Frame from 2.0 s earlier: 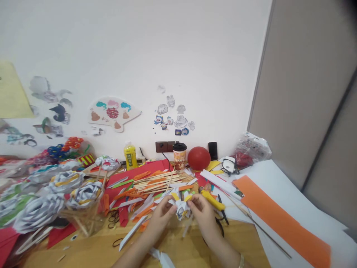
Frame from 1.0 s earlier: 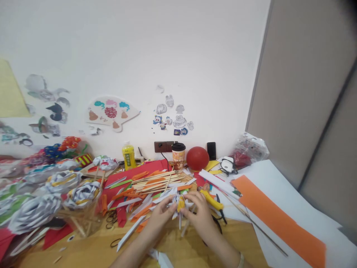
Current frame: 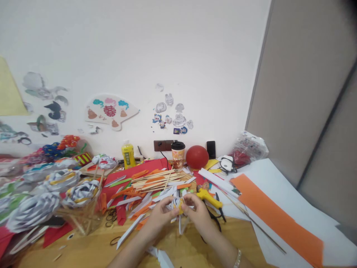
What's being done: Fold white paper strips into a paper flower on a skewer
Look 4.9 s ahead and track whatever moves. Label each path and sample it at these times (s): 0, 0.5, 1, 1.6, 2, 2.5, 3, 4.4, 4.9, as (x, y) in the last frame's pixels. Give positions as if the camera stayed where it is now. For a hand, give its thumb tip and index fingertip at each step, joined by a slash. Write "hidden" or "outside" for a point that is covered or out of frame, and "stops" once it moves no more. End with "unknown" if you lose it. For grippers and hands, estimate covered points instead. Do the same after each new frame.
white and yellow paper flower on a skewer: (179, 206) (176, 213) (173, 212) (175, 214) (174, 213) (172, 209) (171, 210) (174, 206) (178, 205)
left hand: (180, 209)/(180, 202) (182, 223)/(182, 199) (178, 214)/(180, 206) (181, 215)/(181, 212) (179, 210)/(179, 206) (174, 205)/(175, 204) (175, 206)/(173, 206) (175, 209)/(176, 201) (176, 213)/(177, 199)
right hand: (182, 204)/(182, 201) (179, 211)/(178, 207) (180, 205)/(182, 207) (182, 205)/(181, 209) (183, 208)/(179, 209) (173, 218)/(176, 200) (170, 225)/(172, 202) (177, 214)/(178, 205) (182, 202)/(181, 204)

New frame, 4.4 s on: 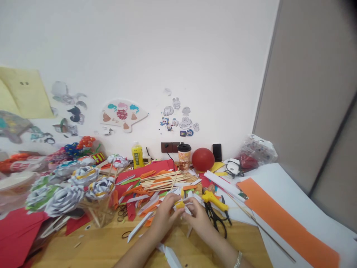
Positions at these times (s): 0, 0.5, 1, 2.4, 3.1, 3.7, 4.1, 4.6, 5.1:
left hand: (182, 208)/(183, 200) (183, 212)/(183, 198) (185, 213)/(185, 205) (186, 216)/(188, 203) (186, 216)/(189, 203) (184, 216)/(189, 204) (185, 216)/(189, 205) (185, 217)/(189, 206) (183, 213)/(185, 202)
right hand: (183, 213)/(184, 204) (189, 201)/(187, 204) (185, 205)/(187, 206) (186, 209)/(185, 206) (188, 207)/(186, 204) (188, 208)/(186, 205) (188, 208)/(185, 205) (186, 208)/(186, 206) (191, 201)/(188, 200)

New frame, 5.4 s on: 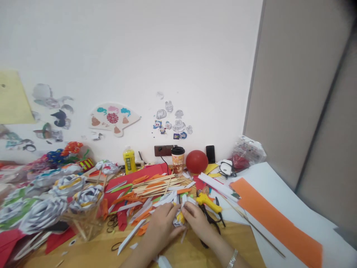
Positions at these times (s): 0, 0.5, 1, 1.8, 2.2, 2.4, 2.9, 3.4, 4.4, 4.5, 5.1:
white and yellow paper flower on a skewer: (179, 217) (180, 216) (179, 215) (184, 215) (186, 214) (184, 214) (183, 217) (184, 217) (183, 216) (182, 215) (182, 218)
left hand: (181, 226)/(182, 208) (181, 219)/(183, 216) (182, 218)/(183, 211) (182, 225)/(186, 223) (182, 226)/(188, 221) (182, 223)/(190, 217) (181, 223)/(185, 212) (180, 222)/(184, 216) (180, 220)/(182, 214) (179, 219)/(182, 213) (181, 221)/(186, 214)
right hand: (182, 209)/(181, 213) (181, 207)/(182, 213) (182, 208)/(181, 209) (185, 208)/(185, 208) (189, 204)/(187, 206) (190, 201)/(185, 199) (185, 206)/(186, 207) (185, 206)/(187, 207) (184, 206)/(184, 210) (184, 206)/(184, 210) (183, 210)/(184, 209)

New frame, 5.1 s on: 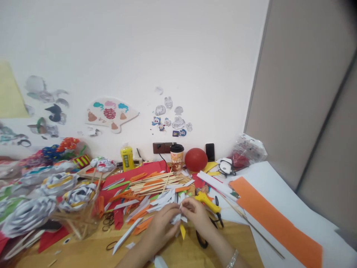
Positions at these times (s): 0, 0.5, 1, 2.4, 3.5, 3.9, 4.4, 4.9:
white and yellow paper flower on a skewer: (180, 218) (178, 215) (179, 214) (182, 216) (180, 209) (178, 211) (180, 212) (181, 210)
left hand: (178, 221)/(183, 214) (178, 219)/(181, 213) (177, 217)/(180, 209) (177, 225)/(184, 215) (177, 219)/(178, 199) (172, 207)/(174, 208) (177, 215)/(179, 209) (173, 211)/(176, 205)
right hand: (181, 209)/(181, 208) (182, 208)/(182, 207) (183, 204)/(183, 203) (184, 204)/(185, 205) (184, 202)/(186, 199) (183, 205)/(185, 202) (184, 211)/(184, 202) (182, 208)/(183, 202)

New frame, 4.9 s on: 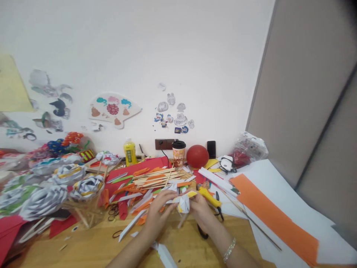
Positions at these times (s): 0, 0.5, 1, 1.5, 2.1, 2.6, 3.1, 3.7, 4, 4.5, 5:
white and yellow paper flower on a skewer: (184, 203) (181, 208) (182, 216) (181, 212) (183, 210) (182, 209) (179, 198) (184, 201) (181, 205) (180, 201) (178, 209)
left hand: (176, 203)/(178, 198) (177, 202)/(180, 200) (180, 205)/(181, 206) (181, 210)/(183, 207) (181, 209)/(184, 209) (181, 214)/(184, 208) (173, 200)/(171, 185) (176, 208)/(181, 202) (176, 206)/(179, 198) (171, 200)/(173, 200) (173, 203)/(176, 205)
right hand: (185, 200)/(185, 195) (181, 206)/(178, 202) (183, 207)/(183, 204) (182, 205)/(184, 203) (183, 202)/(187, 201) (185, 199)/(186, 200) (191, 193)/(190, 193) (190, 194)/(188, 192) (184, 204)/(180, 201) (188, 198)/(185, 194) (175, 215)/(175, 206)

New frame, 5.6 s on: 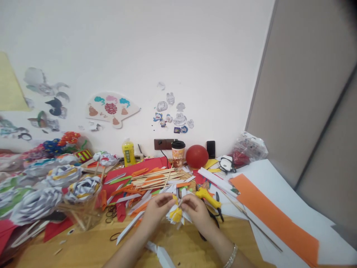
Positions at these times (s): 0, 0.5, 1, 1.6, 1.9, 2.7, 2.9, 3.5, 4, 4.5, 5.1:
white and yellow paper flower on a skewer: (176, 212) (178, 212) (178, 217) (180, 212) (180, 212) (180, 212) (181, 214) (180, 212) (183, 208) (181, 209) (180, 213)
left hand: (177, 200)/(176, 199) (178, 206)/(180, 205) (181, 208)/(178, 212) (181, 218)/(183, 202) (181, 219)/(184, 210) (183, 218)/(186, 206) (184, 219)/(185, 210) (183, 216)/(185, 208) (180, 213)/(185, 204) (180, 208)/(182, 201) (179, 207)/(178, 208)
right hand: (182, 204)/(181, 205) (183, 208)/(178, 199) (181, 211)/(181, 205) (183, 201)/(185, 202) (182, 201)/(185, 204) (182, 203)/(185, 205) (183, 201)/(185, 205) (183, 202)/(186, 204) (190, 192)/(186, 196) (184, 202)/(184, 202) (183, 207)/(183, 206)

